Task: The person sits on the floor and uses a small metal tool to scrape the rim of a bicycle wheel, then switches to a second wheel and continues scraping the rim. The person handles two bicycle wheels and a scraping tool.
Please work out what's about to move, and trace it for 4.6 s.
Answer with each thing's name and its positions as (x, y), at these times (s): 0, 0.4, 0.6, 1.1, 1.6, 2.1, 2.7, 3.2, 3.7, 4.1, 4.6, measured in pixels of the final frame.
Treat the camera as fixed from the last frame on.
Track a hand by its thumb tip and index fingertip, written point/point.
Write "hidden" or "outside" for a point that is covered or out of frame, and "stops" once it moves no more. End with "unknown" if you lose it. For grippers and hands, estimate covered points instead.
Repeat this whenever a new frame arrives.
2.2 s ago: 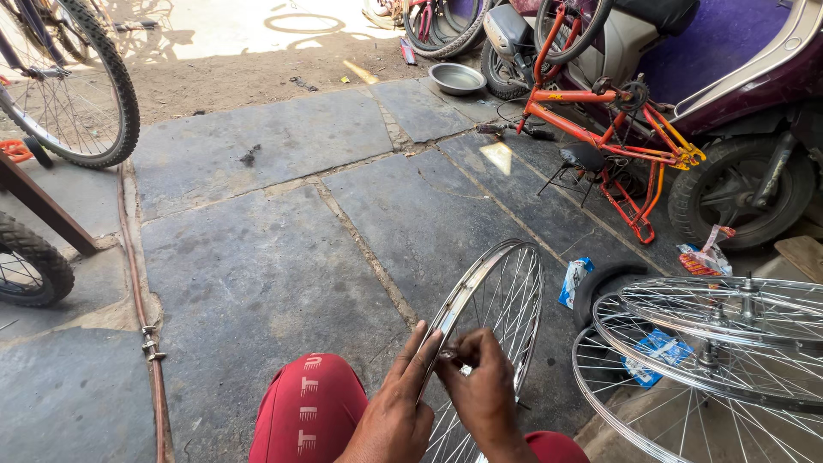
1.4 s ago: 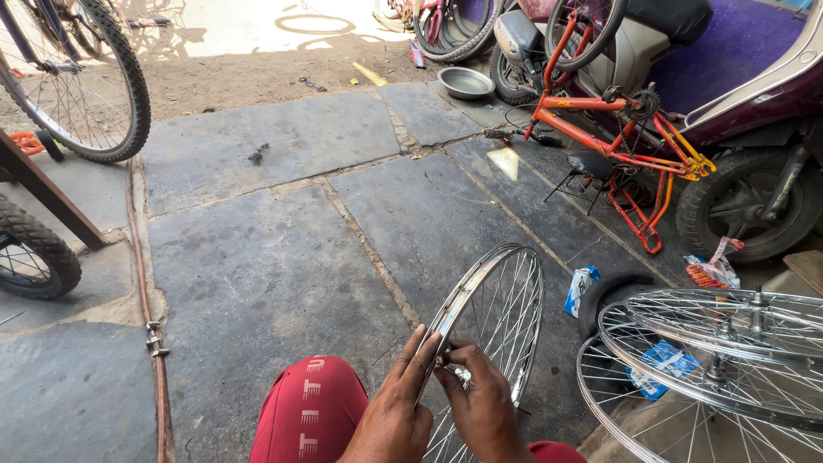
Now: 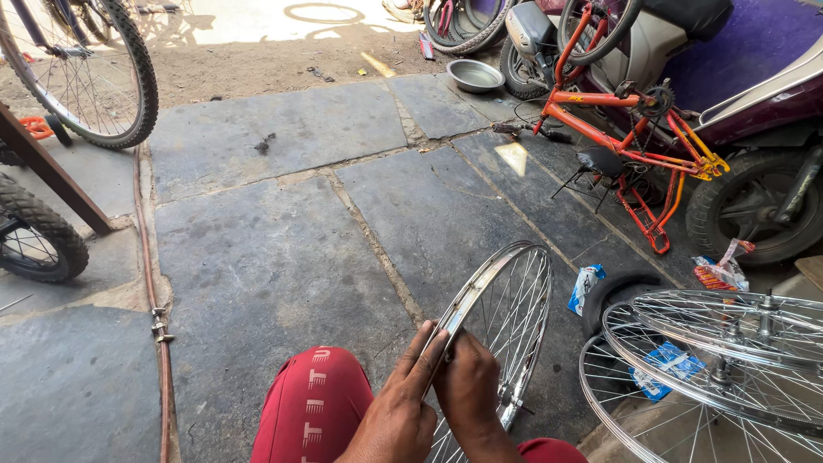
small metal spoke wrench: (449, 355) (455, 355) (467, 361) (462, 358) (457, 355) (458, 354) (456, 390) (463, 349) (457, 363) (446, 354) (451, 362)
left hand: (410, 406)/(439, 331) (412, 412)/(443, 334) (407, 432)/(427, 362) (412, 421)/(444, 367) (415, 408)/(450, 331) (415, 404)/(444, 334) (400, 430)/(432, 366) (417, 412)/(446, 334) (415, 416)/(449, 338) (410, 407)/(436, 333) (411, 411)/(441, 336)
right hand: (432, 344)/(440, 338) (445, 359)/(442, 342) (453, 358)/(457, 344) (454, 373)/(443, 360) (453, 356)/(441, 340) (445, 341)/(457, 348) (454, 382)/(456, 372) (446, 352)/(462, 340) (457, 363)/(451, 349) (435, 357)/(445, 358) (447, 334)/(438, 348)

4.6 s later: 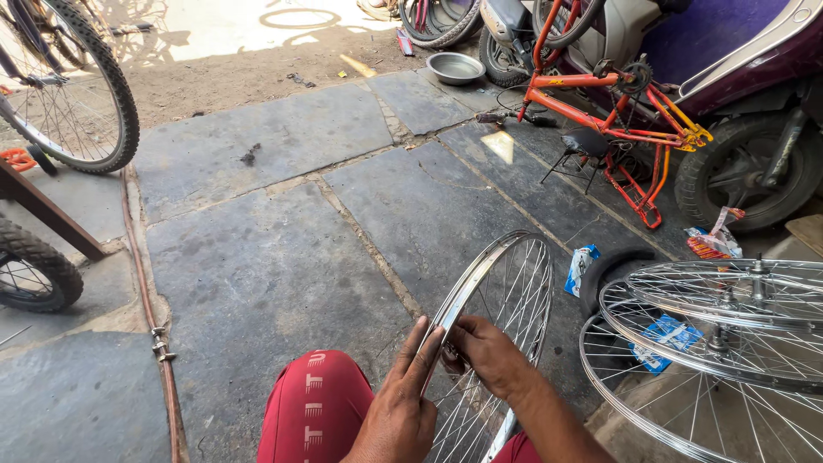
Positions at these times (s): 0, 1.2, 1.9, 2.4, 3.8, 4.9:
left hand: (413, 405)/(436, 329) (409, 411)/(420, 339) (409, 420)/(437, 348) (413, 400)/(440, 334) stops
right hand: (443, 327)/(436, 342) (427, 346)/(444, 345) (448, 347)/(432, 341) (428, 345)/(436, 329) (439, 336)/(453, 332) (435, 353)/(447, 338)

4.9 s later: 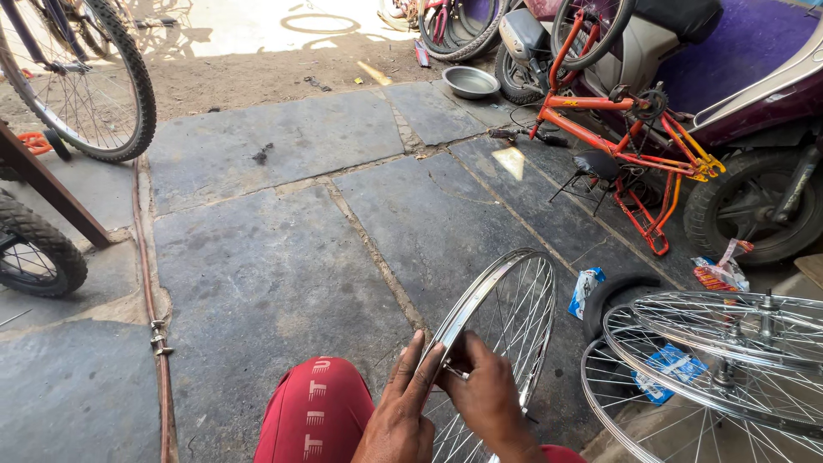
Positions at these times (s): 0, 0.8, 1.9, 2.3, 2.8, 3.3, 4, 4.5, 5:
small metal spoke wrench: (455, 369) (447, 387) (452, 354) (451, 358) (472, 370) (458, 388) (459, 359) (459, 359) (451, 358)
left hand: (410, 422)/(443, 345) (409, 427)/(430, 375) (413, 417)/(440, 335) (412, 414)/(442, 338) (421, 433)/(433, 369) (406, 444)/(435, 374) (414, 412)/(443, 337) stops
right hand: (436, 368)/(449, 353) (452, 385)/(445, 374) (440, 350)/(450, 340) (439, 363)/(433, 350) (451, 379)/(463, 354) (451, 386)/(450, 367) (440, 352)/(451, 346) (457, 369)/(451, 356) (437, 344)/(434, 325)

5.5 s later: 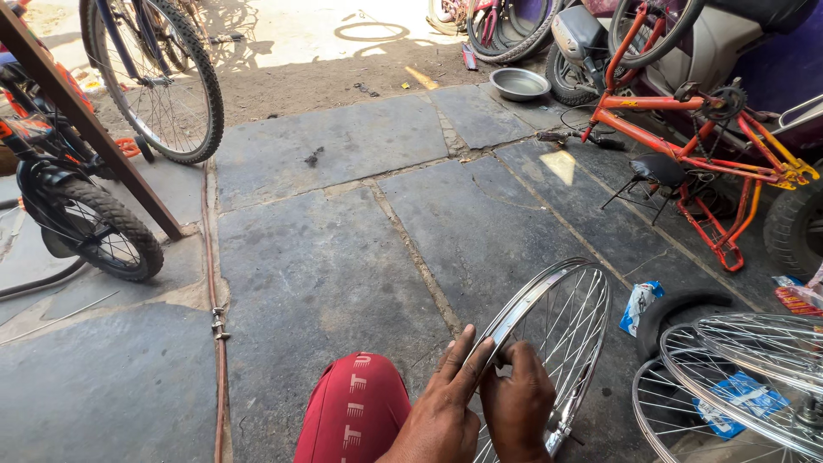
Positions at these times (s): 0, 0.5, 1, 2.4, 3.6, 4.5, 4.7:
chrome spoked bicycle wheel: (545, 360) (538, 364) (540, 373) (524, 393) stops
small metal spoke wrench: (502, 363) (521, 375) (494, 373) (494, 372) (480, 367) (495, 369) (494, 366)
left hand: (454, 416)/(487, 345) (445, 433)/(466, 378) (453, 422)/(487, 345) (452, 420)/(459, 336) (444, 421)/(472, 346) (445, 430)/(454, 362) (442, 444)/(455, 377)
right hand: (484, 353)/(501, 357) (516, 368)/(530, 361) (503, 348)/(486, 351) (491, 356)/(506, 360) (490, 361)/(481, 358) (476, 367)/(481, 358) (492, 369)/(494, 361)

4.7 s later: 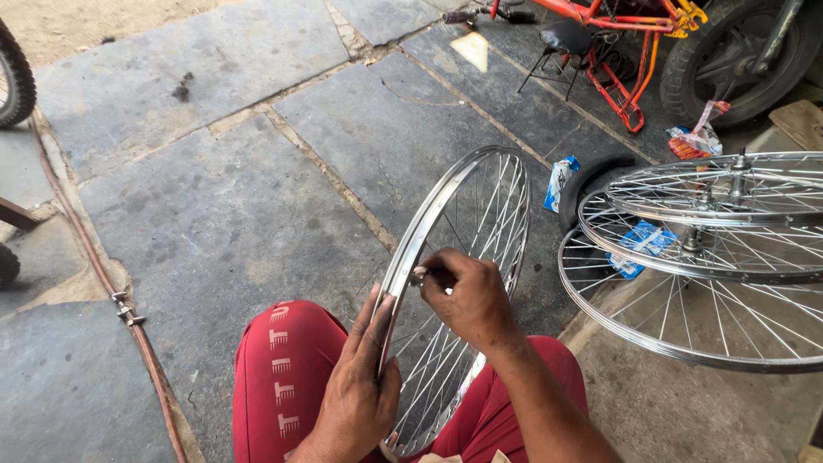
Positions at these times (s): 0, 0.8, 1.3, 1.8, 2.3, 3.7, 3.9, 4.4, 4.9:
small metal spoke wrench: (426, 278) (417, 283) (407, 286) (406, 285) (411, 277) (422, 284) (420, 280) (436, 286) (436, 275)
left hand: (387, 365)/(385, 301) (389, 341)/(403, 263) (378, 342)/(391, 265) (374, 347)/(391, 260) (381, 346)/(392, 265) (385, 342)/(395, 268) (383, 342)/(395, 269) (395, 335)/(398, 283) (394, 340)/(403, 281)
right hand: (425, 282)/(425, 273) (421, 293)/(405, 269) (392, 281)/(407, 275) (394, 281)/(404, 276) (405, 292)/(398, 274) (412, 295)/(418, 278) (408, 287)/(433, 267) (423, 287)/(430, 271) (421, 289)/(434, 268)

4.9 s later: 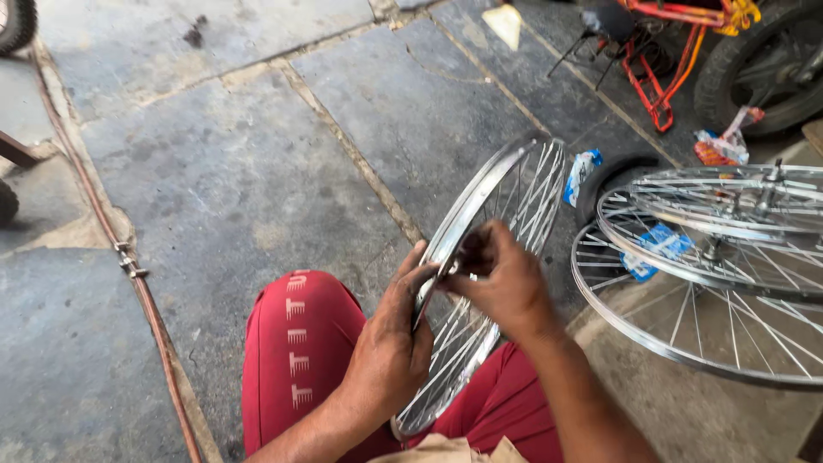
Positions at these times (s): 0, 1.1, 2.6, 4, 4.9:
small metal spoke wrench: (462, 260) (451, 273) (435, 277) (426, 271) (433, 265)
left hand: (416, 322)/(432, 263) (413, 329)/(431, 258) (399, 333)/(421, 252) (395, 327)/(411, 252) (391, 347)/(387, 288)
right hand: (445, 272)/(460, 252) (447, 282)/(448, 270) (439, 255)/(426, 255) (427, 263)/(415, 251) (419, 273)/(435, 256)

